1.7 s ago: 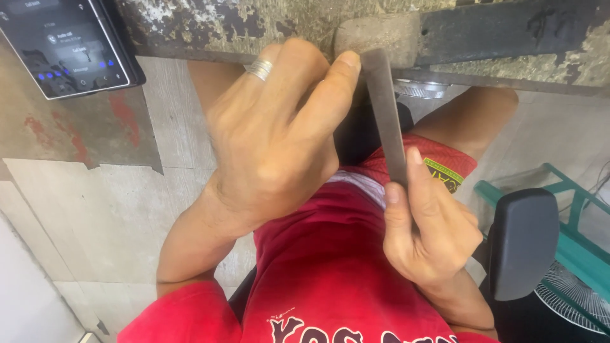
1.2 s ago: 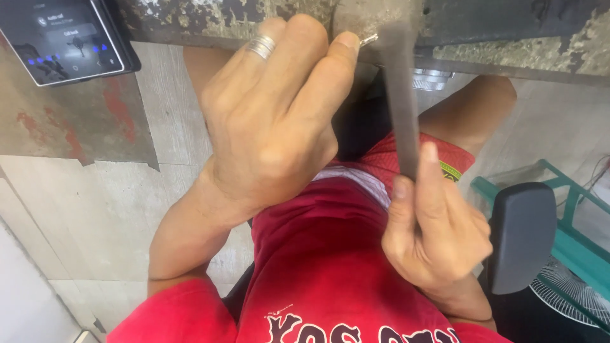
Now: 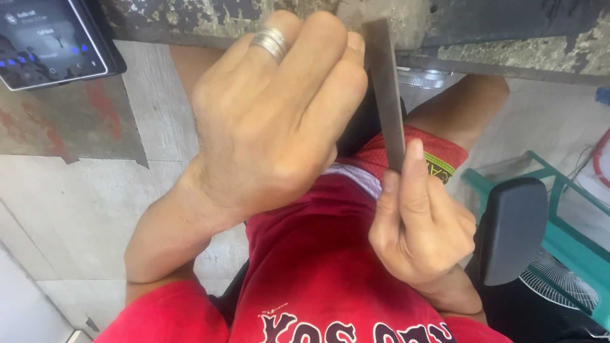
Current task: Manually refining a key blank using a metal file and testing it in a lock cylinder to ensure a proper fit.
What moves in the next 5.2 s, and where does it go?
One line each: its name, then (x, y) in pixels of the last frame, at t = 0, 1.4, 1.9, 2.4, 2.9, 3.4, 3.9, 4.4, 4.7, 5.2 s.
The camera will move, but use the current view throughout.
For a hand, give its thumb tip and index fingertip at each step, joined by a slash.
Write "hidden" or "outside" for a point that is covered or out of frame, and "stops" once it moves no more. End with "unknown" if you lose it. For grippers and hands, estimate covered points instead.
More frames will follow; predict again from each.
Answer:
flat metal file: (386, 95) (419, 86) (383, 71) (400, 97) (377, 57) (388, 106) (443, 77) (385, 83) (462, 73) (389, 77)
left hand: (341, 37)/(340, 77) (345, 38)/(333, 94) (331, 73)/(327, 115) (352, 46)/(331, 96) (345, 63)/(326, 106) (321, 47)/(319, 103) (320, 48)/(322, 104) (323, 55)/(323, 112) (329, 48)/(326, 100) (326, 58)/(324, 104)
right hand: (394, 171)/(417, 145) (421, 167)/(448, 134) (390, 146)/(413, 117) (410, 174)/(434, 152) (386, 123)/(409, 93) (399, 182)/(420, 161) (413, 160)/(449, 136) (394, 155)/(417, 130) (439, 142)/(476, 113) (401, 142)/(421, 113)

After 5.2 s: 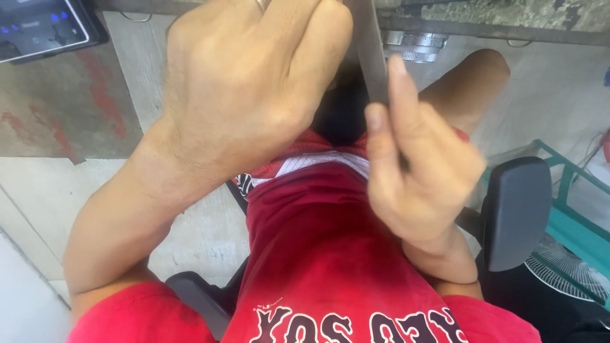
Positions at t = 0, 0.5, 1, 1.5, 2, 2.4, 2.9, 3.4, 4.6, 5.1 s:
flat metal file: (368, 36) (373, 65) (368, 53) (394, 53) (376, 66) (369, 63) (392, 21) (396, 34) (457, 28) (454, 35)
left hand: (295, 9)/(300, 63) (279, 15)/(312, 33) (285, 11)/(314, 33) (301, 19)/(312, 50) (314, 5)/(301, 65) (288, 3)/(298, 68) (293, 5)/(304, 54) (305, 7)/outside outside/(338, 5) outside
right hand: (385, 107)/(402, 71) (387, 140)/(405, 112) (383, 127)/(398, 95) (395, 126)/(419, 88) (388, 143)/(408, 117) (384, 147)/(404, 116) (393, 81)/(419, 37) (404, 103)/(428, 71) (469, 97)/(493, 65) (460, 105)/(486, 73)

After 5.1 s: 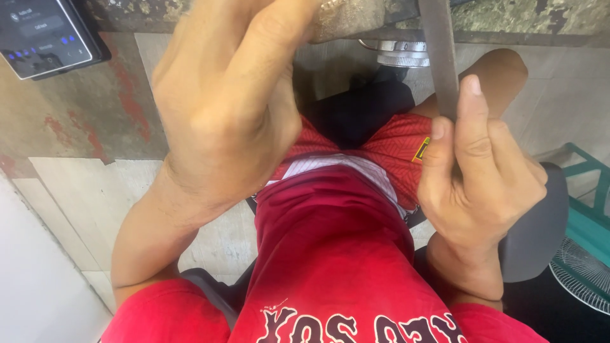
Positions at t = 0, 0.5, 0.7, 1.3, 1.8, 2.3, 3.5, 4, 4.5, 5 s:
flat metal file: (440, 46) (370, 67) (364, 72) (346, 28) (367, 77) (364, 19) (371, 80) (407, 34) (367, 83) (345, 30)
small metal key blank: (327, 5) (324, 7) hidden hidden hidden (313, 5) hidden (328, 0) stops
left hand: (235, 22)/outside (253, 32)/outside (246, 26)/outside (280, 12)/(302, 2) (294, 2)/(300, 15) (275, 27)/(294, 49) (285, 1)/(290, 48) (299, 2)/(301, 35) outside/(305, 16) outside/(296, 40)
right hand: (449, 114)/(472, 83) (398, 143)/(414, 113) (383, 154)/(401, 121) (359, 99)/(375, 56) (383, 158)/(404, 123) (368, 79)/(387, 36) (382, 161)/(402, 135) (398, 99)/(418, 46) (390, 161)/(405, 133) (362, 93)/(368, 48)

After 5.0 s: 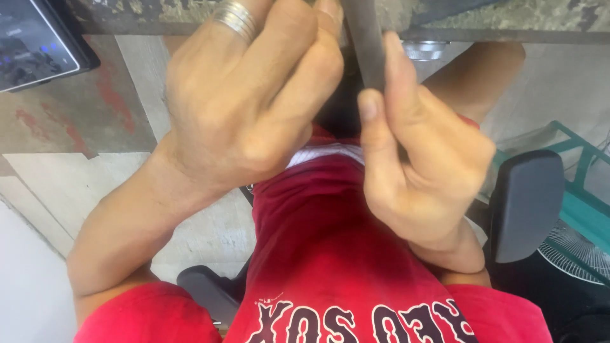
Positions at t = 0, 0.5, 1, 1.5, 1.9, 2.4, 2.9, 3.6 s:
flat metal file: (365, 33) (395, 77) (371, 49) (386, 83) (379, 85) (426, 68) (369, 61) hidden
small metal key blank: (355, 13) (353, 14) hidden hidden hidden hidden hidden (353, 28)
left hand: (329, 7)/(318, 50) (331, 12)/(319, 46) (333, 23)/(320, 51) (337, 9)/(318, 52) (327, 17)/(319, 55) (333, 53)/(328, 55) (332, 21)/(319, 51) (302, 38)/(327, 30)
right hand: (380, 100)/(391, 55) (407, 155)/(426, 125) (383, 118)/(400, 80) (401, 161)/(421, 131) (388, 170)/(412, 142) (421, 141)/(450, 109) (381, 135)/(404, 103) outside/(530, 15)

